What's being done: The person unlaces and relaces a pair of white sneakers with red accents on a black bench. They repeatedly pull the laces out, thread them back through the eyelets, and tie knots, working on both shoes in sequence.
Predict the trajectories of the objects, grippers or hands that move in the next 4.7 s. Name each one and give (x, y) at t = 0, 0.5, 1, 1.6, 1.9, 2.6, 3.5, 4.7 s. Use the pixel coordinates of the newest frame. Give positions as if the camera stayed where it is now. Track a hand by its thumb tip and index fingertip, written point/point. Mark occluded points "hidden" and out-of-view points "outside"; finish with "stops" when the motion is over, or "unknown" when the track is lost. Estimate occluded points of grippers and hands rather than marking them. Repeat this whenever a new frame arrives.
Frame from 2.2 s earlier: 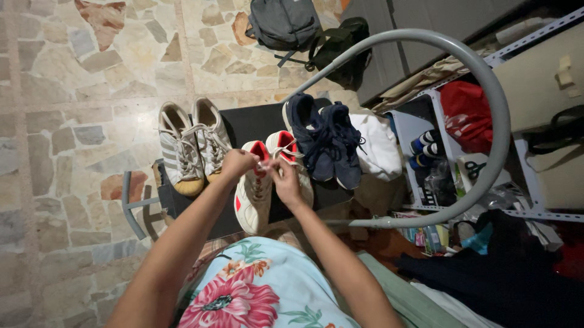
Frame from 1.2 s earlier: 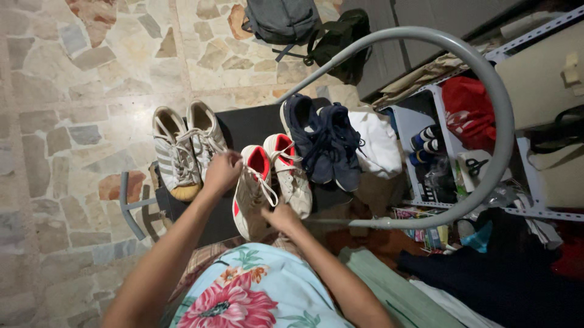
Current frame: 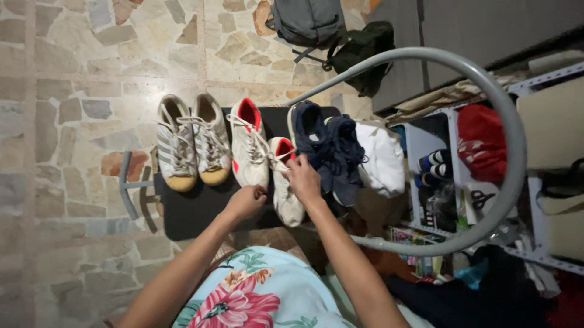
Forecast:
white shoelace: (285, 164) (312, 175) (366, 201) (341, 207) (347, 217) (317, 275) (260, 308) (301, 209)
left hand: (263, 195)/(263, 188) (293, 166)/(293, 160) (275, 162)/(281, 162) (203, 171)/(215, 166) (189, 174)/(200, 170) (261, 235)/(278, 222) (198, 202)/(206, 206) (287, 208)/(281, 206)
right hand: (282, 175)/(288, 167) (305, 151)/(304, 159) (370, 179)/(364, 178) (431, 175)/(414, 166) (506, 193)/(491, 185) (338, 204)/(324, 200) outside (296, 194)/(291, 196)

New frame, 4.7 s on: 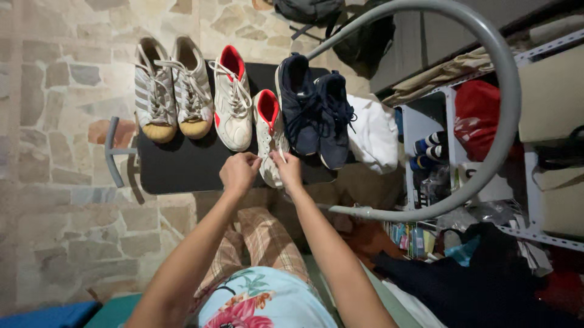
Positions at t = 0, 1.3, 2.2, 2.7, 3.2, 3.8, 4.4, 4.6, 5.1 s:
white sneaker with red accents: (271, 138) (264, 130) (263, 129) (261, 130) (265, 136) (275, 134) (270, 136) stops
white shoelace: (272, 153) (266, 142) (263, 146) (259, 143) (281, 134) (285, 148) (273, 154) (273, 152) (270, 145)
left hand: (261, 158)/(256, 158) (253, 151)/(249, 153) (255, 149)/(251, 150) (259, 154)/(250, 133) (274, 169)/(260, 135) (276, 162)/(274, 157) (275, 163)/(273, 153) (277, 159)/(277, 151) (271, 153)/(269, 149)
right hand: (275, 153)/(270, 155) (266, 143)/(267, 147) (262, 150)/(261, 146) (264, 153)/(258, 142) (294, 122)/(295, 129) (295, 143)/(293, 151) (281, 154)/(283, 155) (279, 152)/(281, 153) (273, 148)/(281, 153)

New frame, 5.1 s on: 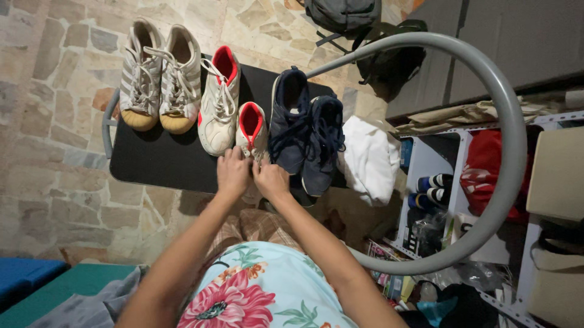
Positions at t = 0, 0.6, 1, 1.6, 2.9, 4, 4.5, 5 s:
white shoelace: (253, 159) (251, 165) (244, 170) (253, 164) (249, 157) (277, 172) (273, 177) (321, 214)
left hand: (251, 168)/(250, 163) (242, 176)/(241, 165) (231, 165)/(229, 163) (246, 157)/(245, 154) (260, 177)/(247, 127) (249, 190)/(240, 175) (255, 195)/(265, 158) (240, 190)/(256, 170)
right hand: (254, 163)/(263, 169) (257, 160)/(262, 168) (258, 163)/(265, 167) (259, 160)/(256, 157) (256, 141)/(254, 141) (342, 110)/(338, 112) (321, 97)/(314, 106) (531, 31)/(548, 32)

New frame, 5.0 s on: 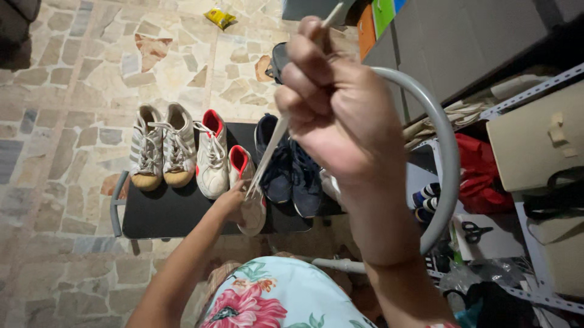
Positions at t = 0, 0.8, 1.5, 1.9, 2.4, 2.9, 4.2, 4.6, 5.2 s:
white shoelace: (269, 152) (238, 178) (244, 182) (245, 182) (252, 172) (243, 167) (266, 190) (269, 183) (258, 205)
left hand: (240, 227)/(251, 207) (247, 166)/(251, 174) (233, 209)/(246, 186) (233, 206)/(247, 190) (240, 196)/(251, 184) (241, 183)/(242, 188) (252, 186)/(247, 169) (309, 176)/(294, 160) (288, 215)/(285, 205)
right hand: (325, 44)/(319, 42) (271, 168)/(270, 161) (245, 192)/(247, 194) (245, 188)/(247, 189) (256, 158)/(255, 167) (242, 175)/(248, 185) (338, 118)/(334, 124) (353, 101)/(344, 108) (362, 134)/(353, 136)

